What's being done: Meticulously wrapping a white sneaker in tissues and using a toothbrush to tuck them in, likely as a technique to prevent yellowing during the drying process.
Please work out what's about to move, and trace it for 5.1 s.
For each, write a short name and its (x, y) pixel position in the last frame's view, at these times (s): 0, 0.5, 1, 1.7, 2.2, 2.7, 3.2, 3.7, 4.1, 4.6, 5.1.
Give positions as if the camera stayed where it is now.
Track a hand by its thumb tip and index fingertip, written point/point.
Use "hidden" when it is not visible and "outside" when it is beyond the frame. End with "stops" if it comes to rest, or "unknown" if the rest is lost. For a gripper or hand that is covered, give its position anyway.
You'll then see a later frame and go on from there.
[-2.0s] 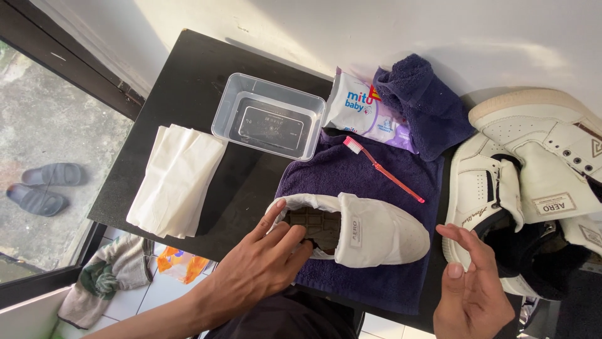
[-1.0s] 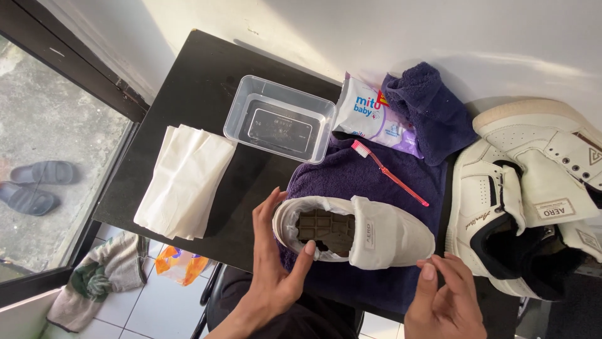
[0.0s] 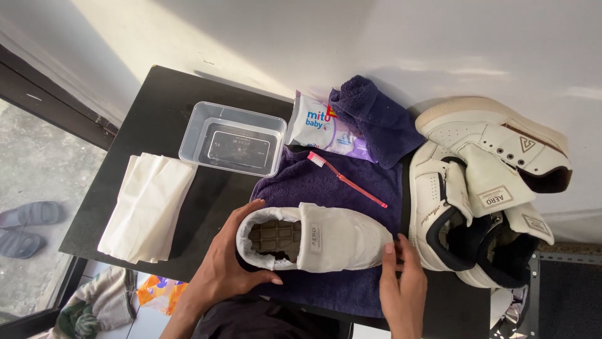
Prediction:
tissue-wrapped white sneaker: (315, 238) (314, 239) (313, 224) (299, 215) (294, 212) (294, 210) (291, 211) (282, 206) (294, 211) (299, 216) (301, 216)
pink toothbrush: (346, 180) (346, 180) (346, 180) (346, 180) hidden hidden hidden (353, 183) (366, 236) (349, 238) (348, 241)
left hand: (285, 283)/(261, 204) (278, 260)/(265, 211) (299, 270)/(252, 222) (306, 262)/(253, 228) (300, 282)/(237, 216) (300, 279)/(253, 209) (283, 256)/(253, 218) (271, 249)/(243, 231) (282, 255)/(255, 246) (297, 259)/(270, 251) (311, 288)/(258, 227)
right hand: (390, 244)/(399, 235) (386, 237)/(399, 227) (371, 185)/(385, 171) (341, 155)/(351, 138) (360, 190)/(363, 165) (351, 187)/(349, 183) (364, 191)/(351, 179) (370, 209)/(364, 181) (360, 252)/(374, 239) (347, 240)/(354, 231) (299, 212)/(308, 208)

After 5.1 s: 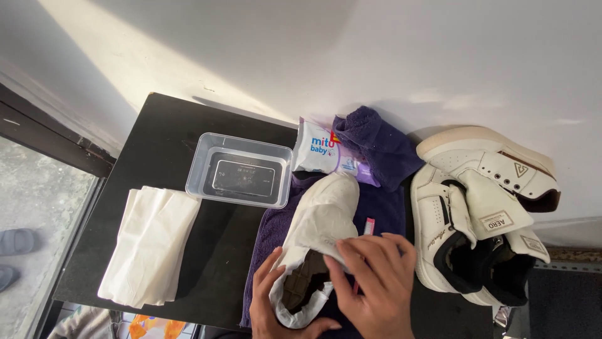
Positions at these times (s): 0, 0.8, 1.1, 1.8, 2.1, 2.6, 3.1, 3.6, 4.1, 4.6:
tissue-wrapped white sneaker: (314, 247) (317, 243) (315, 244) (312, 250) (307, 255) (295, 249) stops
white tissue sheet: (152, 247) (152, 247) (152, 247) (152, 247) (152, 247) (152, 247) (143, 250) (140, 247) (114, 301) (105, 259)
left hand: (339, 328)/(280, 267) (279, 299)/(286, 251) (317, 199)/(330, 188) (317, 199)/(327, 186) (300, 214)/(296, 206) (200, 286)/(182, 273) (108, 281)/(98, 279) (130, 270)/(119, 275) (95, 325)/(123, 281) (97, 331)/(19, 264)
right hand: (326, 253)/(335, 249) (377, 165)/(377, 156) (390, 156)/(385, 151) (401, 212)/(418, 195) (386, 215)/(400, 215) (152, 227)/(151, 230) (176, 216)/(135, 237) (170, 226)/(129, 240) (136, 253)/(109, 271) (126, 240)/(90, 228)

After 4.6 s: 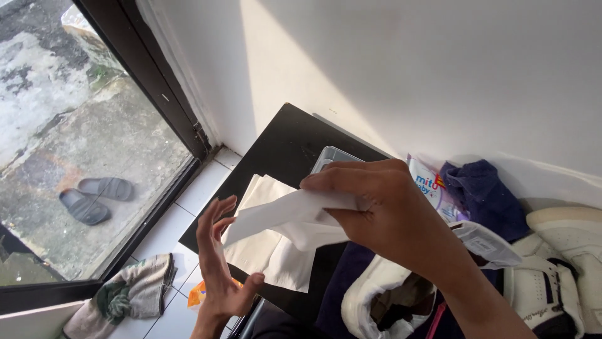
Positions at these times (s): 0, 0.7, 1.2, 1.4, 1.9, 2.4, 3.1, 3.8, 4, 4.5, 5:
white tissue sheet: (293, 217) (498, 298) (413, 308) (403, 308) (374, 311) (330, 330) outside (301, 323) (301, 332) (350, 191) (335, 170)
left hand: (259, 270)/(216, 202) (269, 230)/(259, 206) (364, 317)/(361, 219) (370, 275)/(390, 259) (376, 323)/(384, 236) outside outside outside/(286, 311) outside/(285, 303) (295, 149)/(318, 147) (317, 143)/(316, 135)
right hand: (319, 207)/(305, 190) (579, 278)/(571, 248) (490, 303)/(450, 259) (449, 273)/(438, 247) (470, 331)/(502, 257) outside/(420, 303) outside/(420, 306) (361, 331)/(375, 334) outside (403, 183)/(410, 169) (375, 176)/(374, 163)

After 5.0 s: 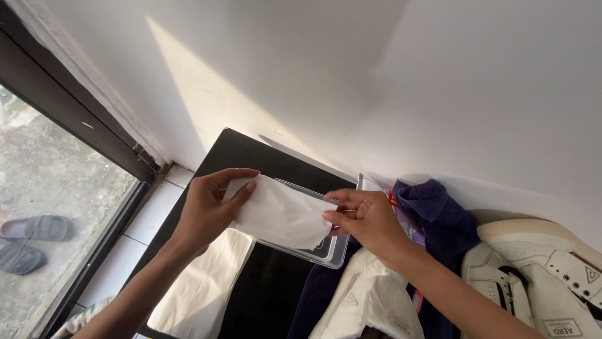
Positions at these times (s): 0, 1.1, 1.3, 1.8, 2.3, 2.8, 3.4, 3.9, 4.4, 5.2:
tissue-wrapped white sneaker: (365, 306) (365, 306) (365, 306) (365, 306) (365, 306) (365, 306) (365, 306) (365, 306) (365, 306) (360, 320)
white tissue sheet: (280, 213) (269, 208) (264, 212) (291, 221) (330, 231) (351, 252) (326, 245) (325, 241) (332, 293) (322, 291)
left hand: (255, 188)/(254, 176) (270, 209)/(247, 163) (262, 210)/(237, 160) (270, 229)/(252, 179) (321, 226)/(347, 172) (359, 235)/(359, 212) (341, 230)/(341, 216) (325, 212)/(332, 202) (314, 284)/(324, 282) (303, 278)/(307, 282)
right hand: (324, 216)/(323, 198) (296, 226)/(296, 228) (300, 227)/(300, 227) (333, 239)/(345, 237) (361, 224)/(353, 206) (390, 246)/(353, 211) (347, 258)/(345, 231) (368, 242)/(358, 245) (367, 306)/(354, 299) (400, 330)/(418, 321)

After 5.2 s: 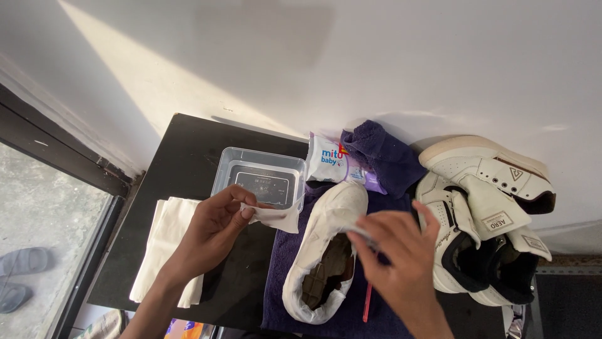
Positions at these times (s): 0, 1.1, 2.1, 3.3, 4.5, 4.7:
white tissue sheet: (272, 218) (273, 196) (277, 197) (278, 189) (374, 209) (380, 208)
left hand: (252, 209)/(258, 213) (250, 181)/(260, 183) (255, 185)/(261, 188) (247, 151)/(272, 146) (346, 178)/(342, 179) (353, 174)/(351, 172)
right hand: (345, 237)/(355, 222) (378, 163)/(375, 151) (349, 219)/(353, 204) (269, 171)/(271, 167) (417, 218)/(410, 218) (423, 212)/(422, 209)

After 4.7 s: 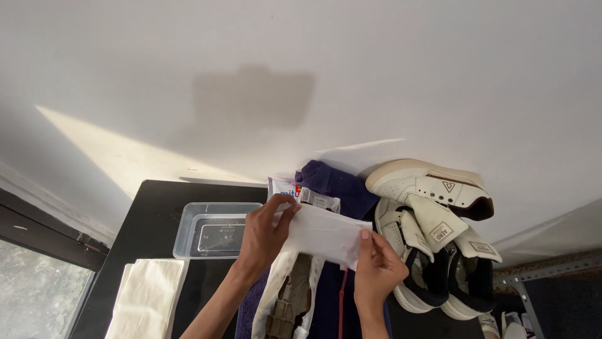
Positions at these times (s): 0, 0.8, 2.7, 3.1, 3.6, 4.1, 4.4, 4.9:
white tissue sheet: (325, 234) (320, 222) hidden hidden hidden (366, 336) (365, 332) (363, 337)
left hand: (295, 207)/(294, 206) (296, 191)/(296, 193) (309, 214)/(302, 204) (310, 215)/(299, 195) (309, 205)/(304, 191) (312, 201)/(300, 192) (309, 192)/(305, 193) (308, 196)/(309, 194)
right hand: (365, 232)/(366, 229) (355, 215)/(353, 213) unknown

